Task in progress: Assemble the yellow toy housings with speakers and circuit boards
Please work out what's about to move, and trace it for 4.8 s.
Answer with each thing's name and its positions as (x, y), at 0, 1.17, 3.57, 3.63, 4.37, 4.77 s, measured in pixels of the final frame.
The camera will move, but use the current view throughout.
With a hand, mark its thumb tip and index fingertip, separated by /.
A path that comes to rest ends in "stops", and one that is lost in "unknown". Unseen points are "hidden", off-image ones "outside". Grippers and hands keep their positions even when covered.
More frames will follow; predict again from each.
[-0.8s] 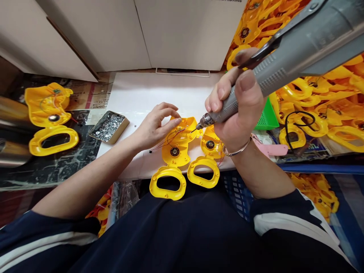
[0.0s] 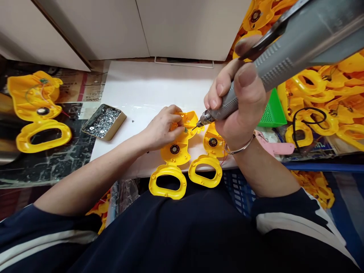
gray electric screwdriver: (287, 59) (274, 58) (308, 104) (310, 103) (323, 101) (323, 99)
left hand: (182, 127)/(182, 130) (184, 126)/(185, 127) (107, 125)/(117, 114) (107, 123)/(117, 116) (143, 118)/(147, 121) (140, 113)/(141, 116)
right hand: (236, 62)/(234, 58) (190, 106)/(193, 97) (313, 87)/(332, 78) (311, 91)/(332, 80) (315, 92)/(333, 87) (314, 88)/(334, 83)

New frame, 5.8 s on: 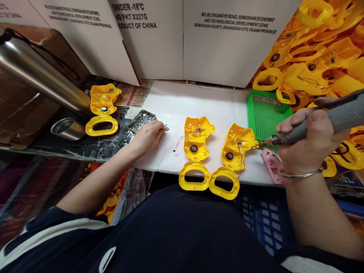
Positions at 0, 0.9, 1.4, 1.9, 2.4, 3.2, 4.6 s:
gray electric screwdriver: (327, 124) outside outside outside (345, 145) (336, 144) (337, 135)
left hand: (162, 129)/(163, 134) (211, 150)/(205, 153) (215, 152)/(208, 154) (226, 174)/(224, 175) (229, 176)/(223, 175) (228, 171)/(220, 172) (226, 173)/(219, 172)
right hand: (311, 115)/(325, 112) (319, 116)/(318, 97) (322, 124)/(313, 103) (289, 144)/(296, 128) (281, 150)/(279, 131) (278, 147)/(285, 132) (272, 145)/(278, 134)

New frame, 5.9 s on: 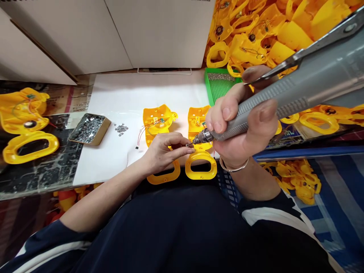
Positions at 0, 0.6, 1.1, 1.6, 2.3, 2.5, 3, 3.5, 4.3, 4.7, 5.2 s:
gray electric screwdriver: (293, 93) (287, 89) (265, 83) (255, 84) (249, 85) (249, 73) (231, 85) (224, 82) (200, 74) (204, 75) hidden
yellow toy housing with speaker and wires: (200, 142) (200, 142) (199, 141) (199, 137) (197, 137) (197, 135) (177, 135) stops
left hand: (196, 149)/(191, 149) (195, 147)/(191, 150) (197, 177)/(205, 158) (195, 168)/(197, 161) (193, 169)/(192, 164) (199, 172)/(198, 164) (119, 127)/(119, 128) (113, 130)/(118, 132) (118, 132)/(123, 135) (114, 132)/(118, 134) (150, 151)/(147, 145)
right hand: (262, 99)/(247, 75) (238, 107)/(236, 88) (216, 105)/(221, 89) (211, 103)/(216, 88) (197, 108)/(202, 100) (208, 94)/(216, 88) (215, 80)/(217, 64) (211, 77)/(208, 64) (180, 75)/(183, 53) (182, 77)/(187, 58) unknown

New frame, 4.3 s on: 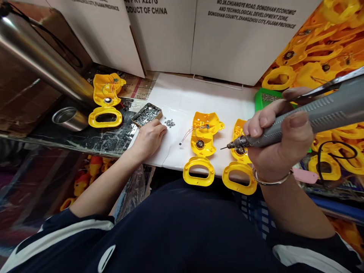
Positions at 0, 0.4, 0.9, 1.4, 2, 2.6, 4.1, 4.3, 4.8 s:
gray electric screwdriver: (316, 115) (317, 116) hidden (333, 116) (333, 117) (330, 119) (263, 108) (260, 108) (257, 109)
left hand: (166, 129)/(167, 132) (164, 128)/(165, 130) (195, 156)/(198, 150) (197, 154)/(198, 149) (198, 152)/(201, 140) (205, 152)/(201, 152) (191, 148)/(196, 149) stops

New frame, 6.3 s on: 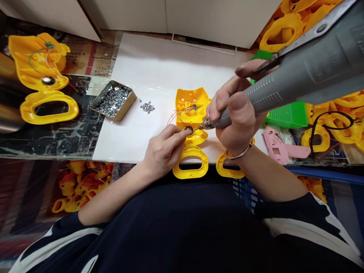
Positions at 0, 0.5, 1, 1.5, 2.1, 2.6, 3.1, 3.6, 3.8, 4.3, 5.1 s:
gray electric screwdriver: (290, 80) (302, 86) (287, 80) (280, 85) hidden hidden hidden hidden (289, 69) (258, 77) hidden
left hand: (182, 139)/(193, 133) (183, 141)/(194, 133) (185, 142)/(194, 135) (186, 142)/(197, 138) (189, 141)/(194, 118) (194, 147)/(198, 117) (193, 144)/(197, 112) (201, 178)/(201, 145) (194, 170)/(203, 146) (196, 171)/(203, 146) (199, 183)/(201, 152)
right hand: (230, 94)/(243, 73) (253, 91)/(261, 69) (238, 81)/(249, 67) (224, 95)/(236, 82) unknown

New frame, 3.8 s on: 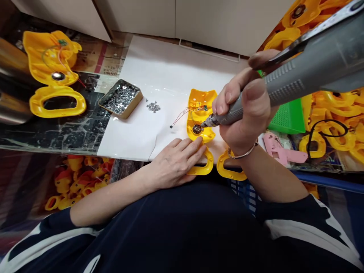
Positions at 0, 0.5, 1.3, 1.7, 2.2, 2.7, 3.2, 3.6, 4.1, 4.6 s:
gray electric screwdriver: (293, 78) (265, 84) hidden outside outside stops
yellow toy housing with speaker and wires: (198, 133) (198, 131) (199, 134) (205, 137) stops
yellow toy housing with speaker and wires: (230, 155) (230, 155) (230, 155) (230, 155) (234, 144) (242, 147) (238, 146) (233, 144) (229, 142) (231, 141)
left hand: (196, 170)/(205, 146) (197, 171)/(205, 146) (200, 183)/(203, 152) (238, 143)/(240, 140) (249, 139)/(247, 142) (270, 159)/(254, 156) (265, 152)/(248, 154) (246, 158)/(239, 152) (226, 159)/(228, 157) (227, 157)/(229, 152)
right hand: (247, 77)/(253, 60) (227, 79)/(235, 70) unknown

